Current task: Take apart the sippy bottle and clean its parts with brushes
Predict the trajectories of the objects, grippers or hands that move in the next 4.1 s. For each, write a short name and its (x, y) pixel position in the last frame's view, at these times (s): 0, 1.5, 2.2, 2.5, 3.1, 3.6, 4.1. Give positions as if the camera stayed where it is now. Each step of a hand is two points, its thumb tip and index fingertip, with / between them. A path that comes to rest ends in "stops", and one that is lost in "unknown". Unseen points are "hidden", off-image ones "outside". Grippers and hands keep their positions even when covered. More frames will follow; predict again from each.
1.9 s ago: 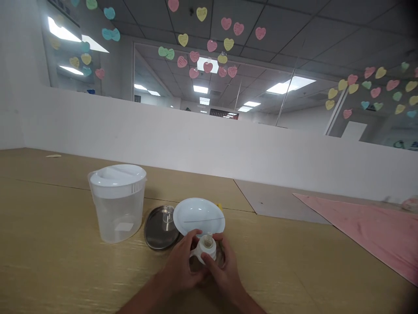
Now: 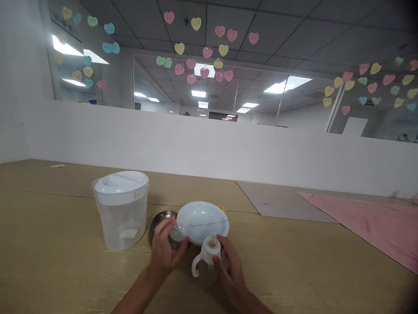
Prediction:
clear dome cap: (177, 233) (211, 242) stops
left hand: (183, 235)/(175, 222) (206, 266)/(206, 235) (212, 276)/(207, 235) (212, 275)/(207, 236) (213, 276)/(208, 235) (209, 283)/(201, 232) (204, 269)/(205, 230)
right hand: (216, 256)/(215, 239) (209, 261)/(218, 234) stops

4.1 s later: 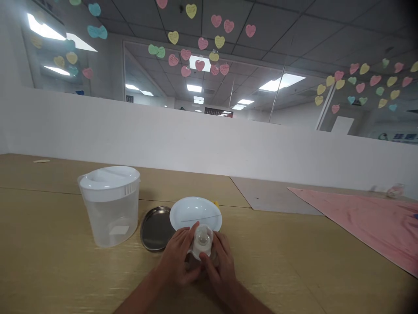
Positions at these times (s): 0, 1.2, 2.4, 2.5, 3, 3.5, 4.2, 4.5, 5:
clear sippy bottle with white handles: (201, 257) (202, 260) (205, 266) (205, 267) (204, 263) (204, 263) (203, 264) (204, 261) (204, 260)
clear dome cap: (204, 237) (203, 238) (228, 221) (230, 219) (214, 222) (214, 224) (207, 228) (202, 226) (187, 220)
left hand: (197, 263)/(198, 225) (199, 263)/(201, 228) (204, 268)/(205, 231) (204, 269)/(205, 230) (203, 266)/(206, 231) (202, 266)/(205, 233) (203, 265)/(206, 233) (204, 265)/(206, 232) (204, 264)/(202, 229)

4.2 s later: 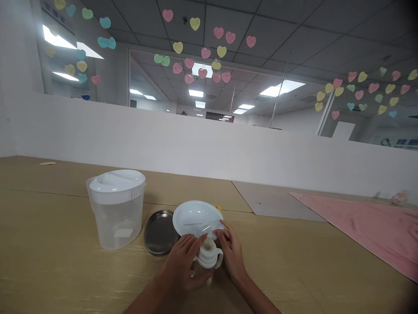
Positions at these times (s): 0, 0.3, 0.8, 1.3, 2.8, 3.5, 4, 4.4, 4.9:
clear dome cap: (210, 231) (206, 229) (192, 223) stops
white screw collar ring: (208, 253) (208, 250) (209, 250) (209, 253) (215, 205) (195, 222) (195, 213) (204, 208) (202, 214)
silicone nipple with weighted straw: (209, 245) (209, 244) (210, 243) (209, 247) (214, 199) (195, 217) (196, 208) (205, 207) (203, 211)
right hand: (220, 231)/(220, 220) (222, 231)/(216, 228) (207, 257)/(210, 242) (227, 239)/(222, 229) (211, 208)/(217, 201) (191, 225)/(200, 224) (193, 210)/(194, 210) (196, 211)/(201, 210) (201, 219)/(203, 212)

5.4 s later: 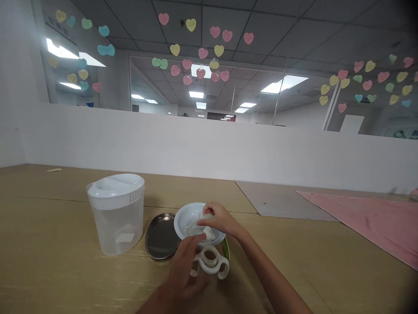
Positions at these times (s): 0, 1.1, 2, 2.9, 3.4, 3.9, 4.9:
silicone nipple with weighted straw: (206, 217) (181, 228) (184, 234) (188, 224) stops
clear pitcher with white lid: (118, 214) (118, 214) (118, 214) (118, 214) (134, 203) (145, 196) (173, 214)
left hand: (206, 269)/(203, 236) (184, 231)/(182, 224) (191, 234)/(187, 233) unknown
right hand: (198, 226)/(203, 218) (229, 236)/(230, 240) (229, 238)/(231, 242) (231, 238)/(232, 242) (230, 225)/(230, 232) (229, 218)/(229, 221) (228, 218)/(228, 221)

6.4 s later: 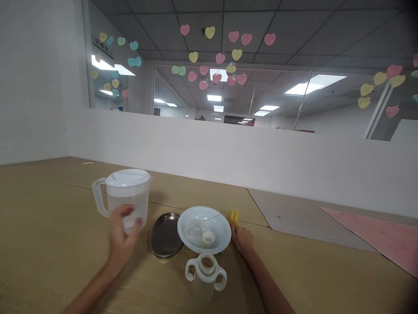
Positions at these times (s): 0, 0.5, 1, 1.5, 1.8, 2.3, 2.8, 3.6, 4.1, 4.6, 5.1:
silicone nipple with weighted straw: (191, 227) (198, 224) (191, 213) (173, 219) (181, 199) (207, 204) (205, 206) (187, 184) (175, 216) (171, 229) (171, 227)
yellow sponge brush with green handle: (233, 219) (233, 220) (231, 218) (231, 218) (231, 217) (231, 217) (239, 188) (217, 196) (224, 188) (221, 187) (219, 186)
left hand: (152, 222)/(152, 212) (198, 225)/(202, 223) (192, 212)/(197, 211) (182, 222)/(181, 217) (187, 204)/(188, 203) (207, 206)/(209, 209) (206, 208)/(206, 215) (191, 188)/(191, 190) (175, 218)/(175, 219) (168, 228)/(171, 230) (182, 212)/(185, 211)
right hand: (232, 225)/(234, 237) (230, 231)/(232, 239) (231, 226)/(234, 237) (230, 226)/(234, 237) (230, 227)/(234, 237) (231, 228)/(233, 238) (238, 207)/(238, 208) (229, 210)/(226, 206) (234, 206)/(232, 205) (233, 205)/(230, 205) (231, 204)/(229, 204)

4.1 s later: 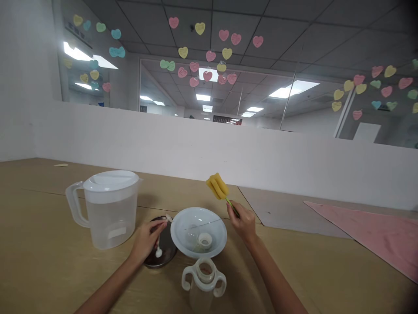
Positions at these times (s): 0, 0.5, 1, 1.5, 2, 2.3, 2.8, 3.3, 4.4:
silicone nipple with weighted straw: (167, 220) (163, 234) (163, 232) stops
yellow sponge brush with green handle: (219, 188) (216, 186) (214, 185) (208, 188) (206, 189) (216, 191) (238, 209) (235, 209) (233, 209)
left hand: (167, 222)/(168, 223) (160, 234)/(163, 235) (176, 214)/(178, 213) (198, 234)/(198, 224) (197, 234)/(198, 224) (197, 234)/(198, 224) (198, 234)/(198, 225) (194, 234)/(199, 224) (180, 247)/(184, 241)
right hand: (230, 205)/(227, 204) (229, 204)/(226, 204) (227, 203)/(224, 204) (222, 205)/(220, 205) (220, 206)/(218, 206) (224, 211)/(222, 215) (234, 225)/(232, 228) (232, 226)/(230, 231) (230, 226)/(229, 233)

